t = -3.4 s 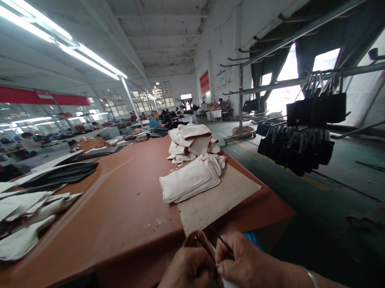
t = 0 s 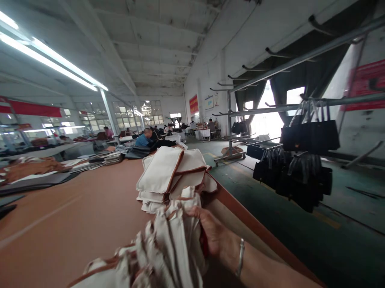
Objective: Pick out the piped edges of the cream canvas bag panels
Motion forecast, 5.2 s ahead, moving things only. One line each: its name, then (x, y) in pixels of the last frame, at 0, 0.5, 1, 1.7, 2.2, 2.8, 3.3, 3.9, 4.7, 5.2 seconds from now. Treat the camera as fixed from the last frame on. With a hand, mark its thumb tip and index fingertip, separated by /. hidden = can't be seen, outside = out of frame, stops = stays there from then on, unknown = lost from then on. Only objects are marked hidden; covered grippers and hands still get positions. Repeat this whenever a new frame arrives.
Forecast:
thin metal pick with red handle: (203, 238) (243, 285) outside outside hidden hidden hidden hidden hidden hidden
stack of cream canvas panels: (161, 252) outside outside outside stops
right hand: (184, 207)/(177, 219) (215, 237)/(212, 255) outside outside unknown

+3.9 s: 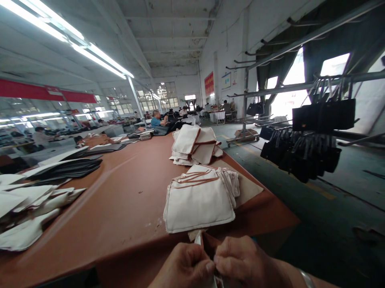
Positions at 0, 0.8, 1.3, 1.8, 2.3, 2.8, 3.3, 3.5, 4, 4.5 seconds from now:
thin metal pick with red handle: (223, 231) (232, 227) (224, 227) (217, 227) (216, 252) (218, 239) (222, 238) (226, 235) (228, 233) (227, 247)
cream canvas panel with brown trim: (209, 258) (205, 264) (200, 273) (195, 282) (204, 282) (206, 271) (214, 286) (218, 285) (218, 284) (217, 280)
right hand: (220, 278)/(218, 285) (223, 252)/(231, 259) unknown

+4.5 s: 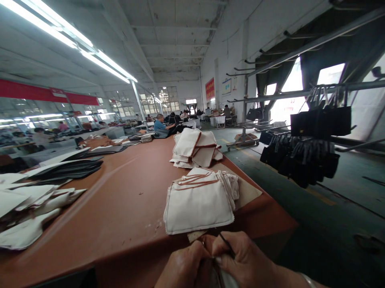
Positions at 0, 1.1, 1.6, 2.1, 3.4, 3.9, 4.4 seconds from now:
thin metal pick with red handle: (226, 243) (226, 240) (210, 176) (203, 149) (195, 231) (197, 198) (189, 225)
cream canvas panel with brown trim: (217, 270) (217, 261) (162, 246) (178, 136) (185, 135) stops
cream canvas panel with brown trim: (198, 208) (198, 208) (198, 208) (198, 208) (173, 235) (174, 244) (174, 256)
cream canvas panel with brown trim: hidden hidden hidden hidden (201, 201) (194, 216) (196, 204)
left hand: (209, 258)/(208, 270) (210, 256)/(203, 284) unknown
right hand: (218, 258)/(223, 266) (221, 275)/(226, 278) (166, 274)/(162, 252) (195, 140)/(196, 140) (189, 276)/(182, 256) (185, 195)/(185, 196) (178, 264)/(171, 257)

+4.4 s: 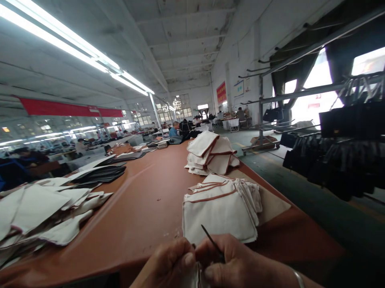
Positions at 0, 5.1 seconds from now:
thin metal pick with red handle: (212, 242) (272, 283)
cream canvas panel with brown trim: (197, 274) outside
left hand: (196, 253)/(190, 273) outside
right hand: (204, 287)/(195, 276) outside

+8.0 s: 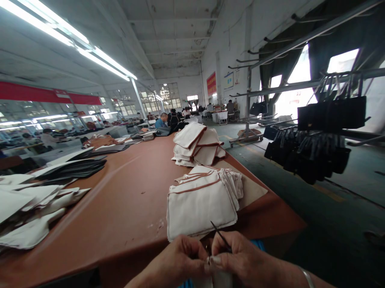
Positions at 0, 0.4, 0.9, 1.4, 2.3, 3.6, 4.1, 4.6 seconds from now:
thin metal pick with red handle: (220, 236) (221, 230) (222, 227) (228, 228) hidden (232, 242) (218, 171) (212, 141)
cream canvas panel with brown trim: (214, 274) (218, 270) (226, 269) (227, 272) (206, 274) (218, 276) (158, 253) (182, 126)
left hand: (215, 273)/(208, 273) (211, 264)/(211, 266) (212, 258)/(212, 264) (221, 263)/(212, 269) unknown
right hand: (214, 265)/(219, 262) (215, 258)/(218, 253) (223, 258)/(219, 254) (226, 259)/(221, 256) (225, 283)/outside (225, 276)/(233, 279) outside/(163, 273) (201, 136)/(201, 138)

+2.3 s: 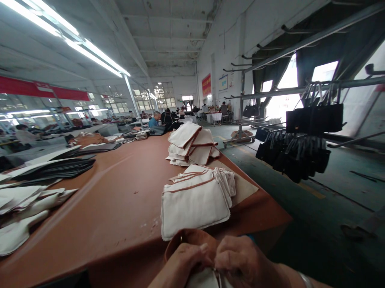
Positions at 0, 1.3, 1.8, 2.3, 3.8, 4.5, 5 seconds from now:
thin metal pick with red handle: hidden (226, 234) (213, 169) (207, 141) (200, 224) (215, 233) (219, 233)
cream canvas panel with brown trim: (202, 264) (214, 262) (155, 247) (179, 125) (182, 134) stops
cream canvas panel with brown trim: (195, 209) (195, 209) (195, 209) (195, 209) (197, 249) (200, 256) (208, 258)
right hand: (219, 272)/(221, 282) (220, 264)/(227, 268) (153, 287)/(159, 268) (196, 136)/(197, 138) (200, 271)/(192, 249) (204, 270)/(212, 259) (213, 261)/(218, 261)

